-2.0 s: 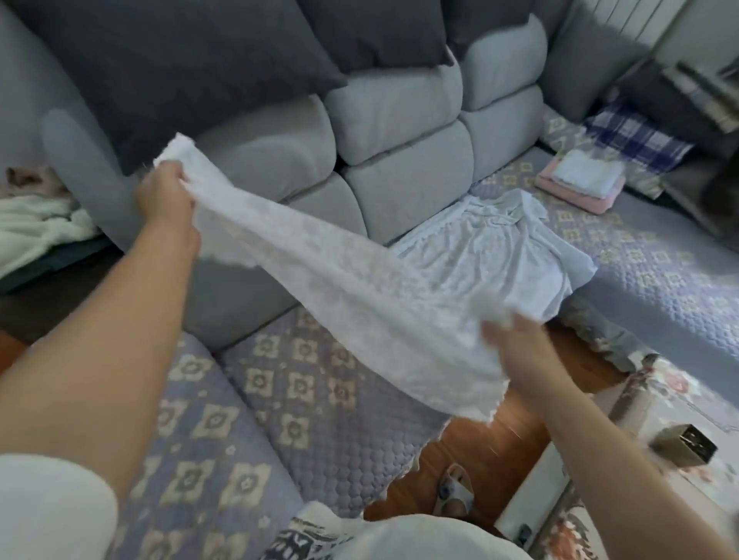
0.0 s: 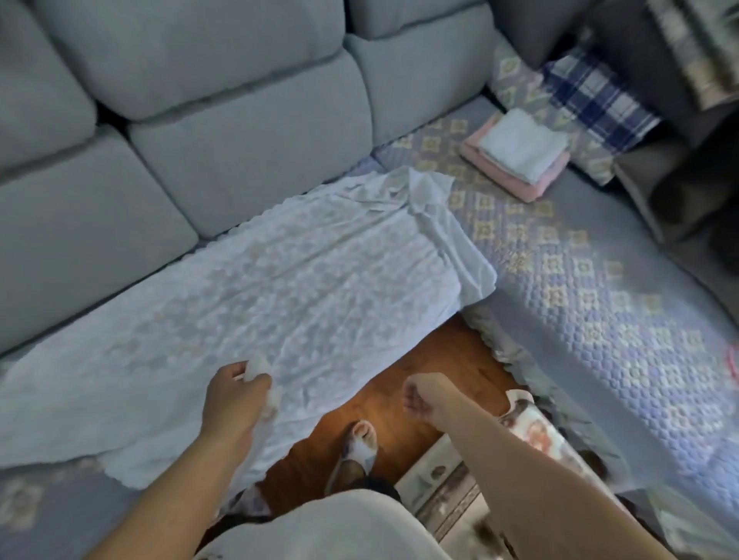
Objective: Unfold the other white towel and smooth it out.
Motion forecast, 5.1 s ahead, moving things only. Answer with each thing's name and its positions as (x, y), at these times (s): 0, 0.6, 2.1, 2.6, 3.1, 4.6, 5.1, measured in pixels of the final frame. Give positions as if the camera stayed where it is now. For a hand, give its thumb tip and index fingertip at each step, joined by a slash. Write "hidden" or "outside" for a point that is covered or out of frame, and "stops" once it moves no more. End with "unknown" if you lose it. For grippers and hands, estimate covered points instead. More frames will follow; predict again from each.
large white floral towel with scalloped edges: (260, 318) (362, 268) (310, 272) (279, 287) (274, 301) (229, 315) (198, 303)
left hand: (269, 375)/(259, 363) (357, 306)/(366, 330) (285, 253)/(297, 259) (271, 313)/(293, 307) (247, 324)/(256, 337) (158, 329)/(181, 362) (180, 311)/(215, 311)
right hand: (410, 391)/(403, 391) (507, 295)/(505, 296) (363, 288)/(349, 311) (316, 287)/(308, 302) (373, 214)/(375, 206) (388, 176)/(368, 189) (274, 268)/(255, 270)

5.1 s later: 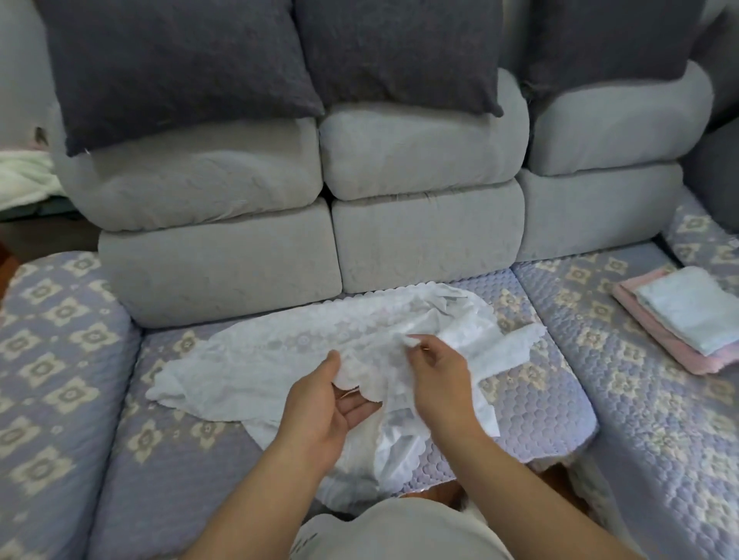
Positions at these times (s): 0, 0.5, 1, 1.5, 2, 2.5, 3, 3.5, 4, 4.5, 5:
large white floral towel with scalloped edges: (352, 352) (355, 355) (359, 343) (372, 339) (449, 158) (471, 116) (470, 108) (427, 73) (433, 124) (388, 173) (367, 198)
left hand: (340, 353)/(360, 364) (373, 369)/(408, 392) (377, 354)/(406, 374) (390, 95)/(410, 144) unknown
right hand: (414, 347)/(401, 344) (395, 376)/(380, 370) (386, 379)/(372, 367) (458, 242)/(469, 256) outside (601, 5)/(618, 63) outside outside outside (493, 43)/(489, 47) (495, 71)/(466, 89)

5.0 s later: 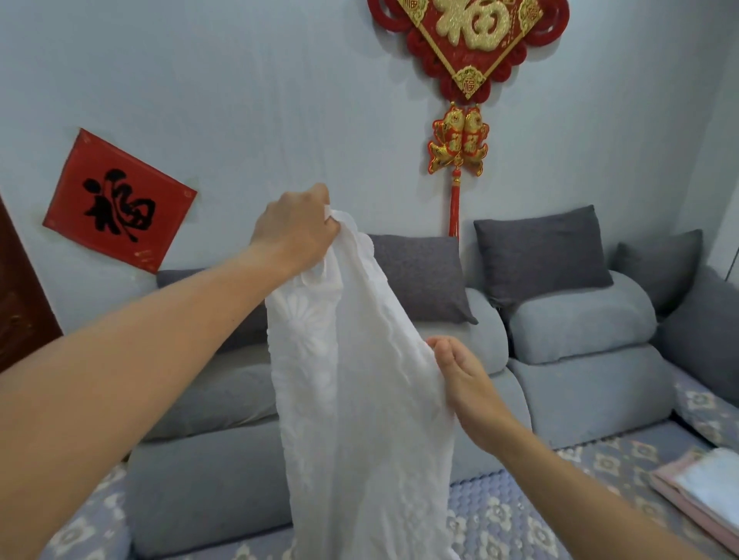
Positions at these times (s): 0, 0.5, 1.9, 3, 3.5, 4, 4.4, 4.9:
large white floral towel with scalloped edges: (364, 421) (336, 411) (326, 384) (419, 435) (524, 472) (731, 488) outside outside
left hand: (326, 213)/(321, 209) (288, 172)/(281, 170) (261, 99)/(261, 99) (258, 252)/(251, 254) (402, 318)/(390, 325) (611, 334)/(613, 328) (676, 156)/(661, 158) (592, 448)/(586, 448)
right hand: (431, 343)/(419, 351) (456, 429)/(452, 436) (403, 355)/(405, 368) (570, 338)/(617, 350) outside/(736, 472) outside outside outside

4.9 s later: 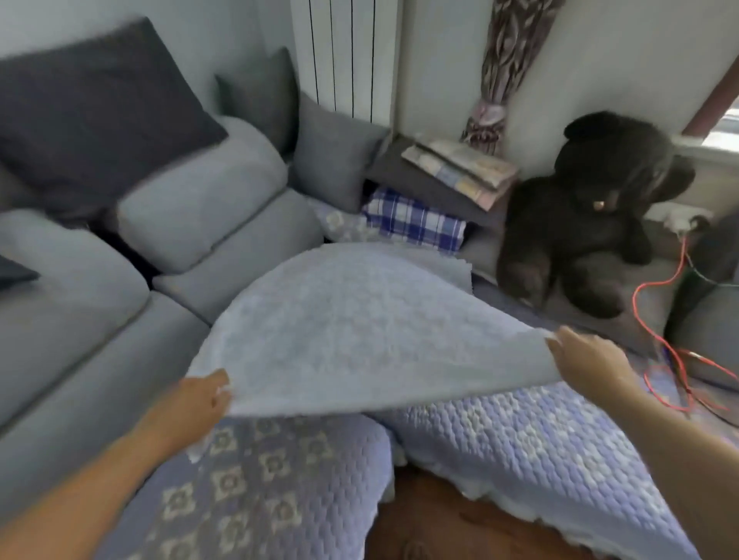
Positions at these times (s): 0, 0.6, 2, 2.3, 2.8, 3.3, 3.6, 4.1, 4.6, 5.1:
large white floral towel with scalloped edges: (358, 335) (398, 374) (349, 357) (350, 350) (353, 352) (356, 358) (357, 361) (356, 368) (357, 373) (354, 375)
left hand: (223, 388)/(215, 396) (266, 476)/(272, 472) (353, 401)/(360, 380) (354, 404)/(343, 412) (352, 412)/(352, 411) (348, 420)/(355, 401) (342, 422)/(352, 395) (343, 430)/(346, 426) (334, 432)/(340, 437) (348, 417)/(359, 401)
right hand: (553, 344)/(564, 347) (641, 430)/(633, 424) (389, 421)/(376, 420) (403, 403)/(390, 392) (379, 406)/(364, 399) (370, 409)/(357, 400) (371, 413)/(359, 406) (392, 402)/(376, 401) (389, 407)/(371, 402) (373, 408)/(364, 401)

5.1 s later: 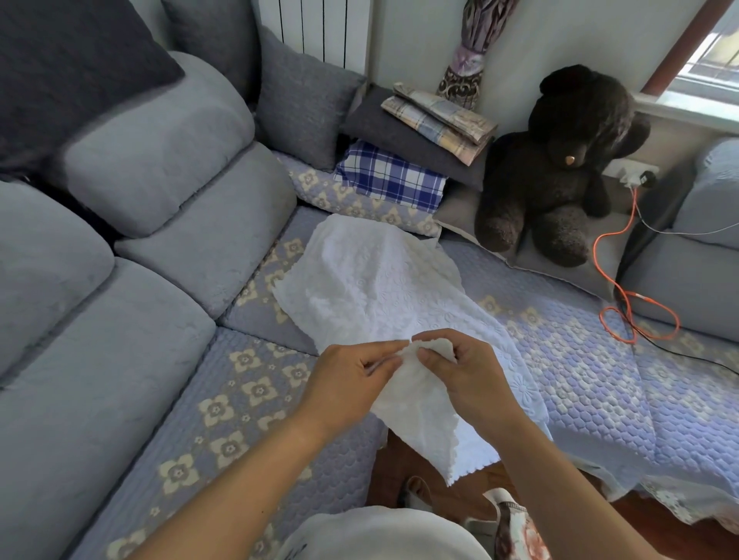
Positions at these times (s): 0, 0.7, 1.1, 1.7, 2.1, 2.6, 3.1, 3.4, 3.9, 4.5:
large white floral towel with scalloped edges: (398, 316) (389, 315) (394, 317) (396, 316) (405, 312) (412, 311) (416, 310) stops
left hand: (398, 357)/(406, 342) (386, 366)/(376, 376) (368, 370)/(371, 359) (374, 345)/(377, 355) (387, 338)/(378, 340) (392, 326)/(384, 325) (394, 317)/(395, 307) (386, 323)/(385, 325) (373, 328)/(380, 324) (371, 320)/(388, 328)
right hand: (421, 346)/(413, 340) (445, 330)/(429, 325) (462, 322)/(446, 316) (469, 304)/(454, 298) (462, 300)/(447, 293) (476, 294)/(463, 286) (465, 297)/(451, 287) (472, 289)/(461, 280) (483, 283)/(473, 274) (479, 279)/(468, 271)

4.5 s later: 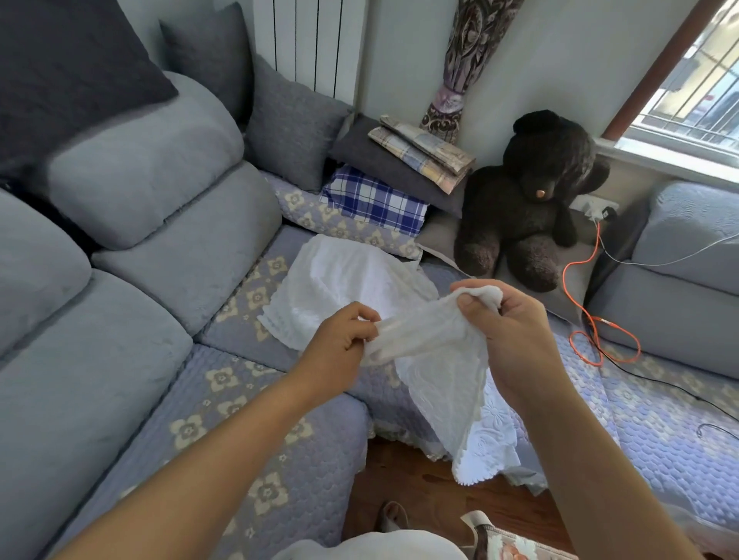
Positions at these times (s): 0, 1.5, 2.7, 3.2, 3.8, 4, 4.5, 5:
large white floral towel with scalloped edges: (404, 329) (407, 329) (424, 316) (417, 315) (433, 314) (442, 320) (447, 319) (443, 271)
left hand: (358, 337)/(374, 344) (368, 361)/(350, 377) (369, 274)/(368, 278) (374, 295)/(380, 295) (337, 264)/(338, 263) (340, 280)/(342, 290) (369, 323)/(356, 319) (432, 220)/(397, 191)
right hand: (460, 299)/(451, 291) (481, 261)/(472, 250) (500, 239)/(493, 228) (481, 235)/(471, 225) (503, 226)/(493, 217) (541, 217)/(534, 206) (567, 197)/(566, 177) (460, 71)/(456, 95)

